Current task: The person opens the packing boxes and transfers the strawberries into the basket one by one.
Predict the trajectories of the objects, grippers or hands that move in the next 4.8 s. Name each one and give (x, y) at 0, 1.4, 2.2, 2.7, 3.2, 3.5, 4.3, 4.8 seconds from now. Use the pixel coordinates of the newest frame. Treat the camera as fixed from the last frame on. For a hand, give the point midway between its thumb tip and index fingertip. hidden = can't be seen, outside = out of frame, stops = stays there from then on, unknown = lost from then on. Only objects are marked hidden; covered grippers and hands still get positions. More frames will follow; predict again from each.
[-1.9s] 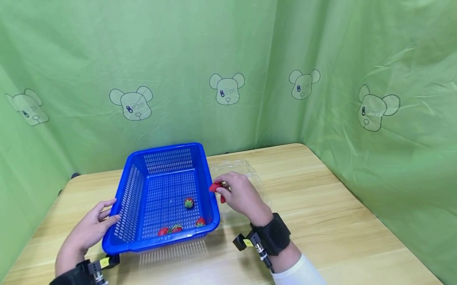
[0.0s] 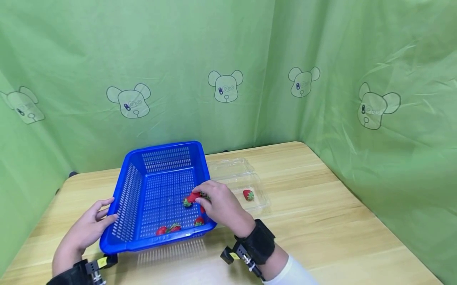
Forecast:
red strawberry: (194, 197) (173, 214) stops
red strawberry: (203, 209) hidden (190, 211) stops
right hand: (205, 195) (202, 203) (223, 186) (245, 183) (247, 187) (246, 190) (248, 193) (250, 197)

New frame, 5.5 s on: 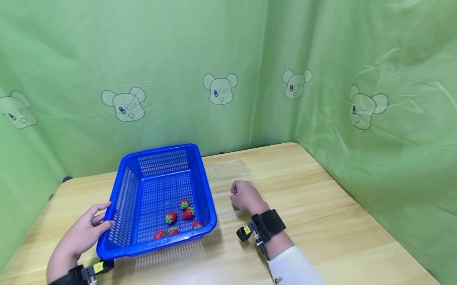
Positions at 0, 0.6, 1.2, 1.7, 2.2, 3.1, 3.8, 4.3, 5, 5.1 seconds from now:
red strawberry: (235, 191) (235, 191) (234, 188) (233, 185) (232, 183) (230, 181) (225, 182) (222, 183) (216, 185) (216, 185)
right hand: (244, 194) (243, 194) (241, 191) (239, 186) (239, 184) (236, 181) (231, 183) (228, 184) (222, 186) (221, 186)

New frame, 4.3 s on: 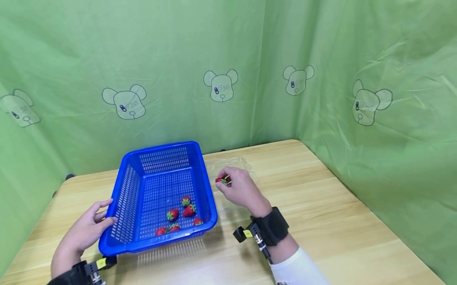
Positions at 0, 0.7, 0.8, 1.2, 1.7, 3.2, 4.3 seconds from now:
red strawberry: (223, 180) (217, 183) (217, 183) (215, 184) (211, 188) (199, 198) (196, 205)
right hand: (229, 182) (223, 184) (222, 184) (221, 185) (217, 188) (206, 199) (201, 207)

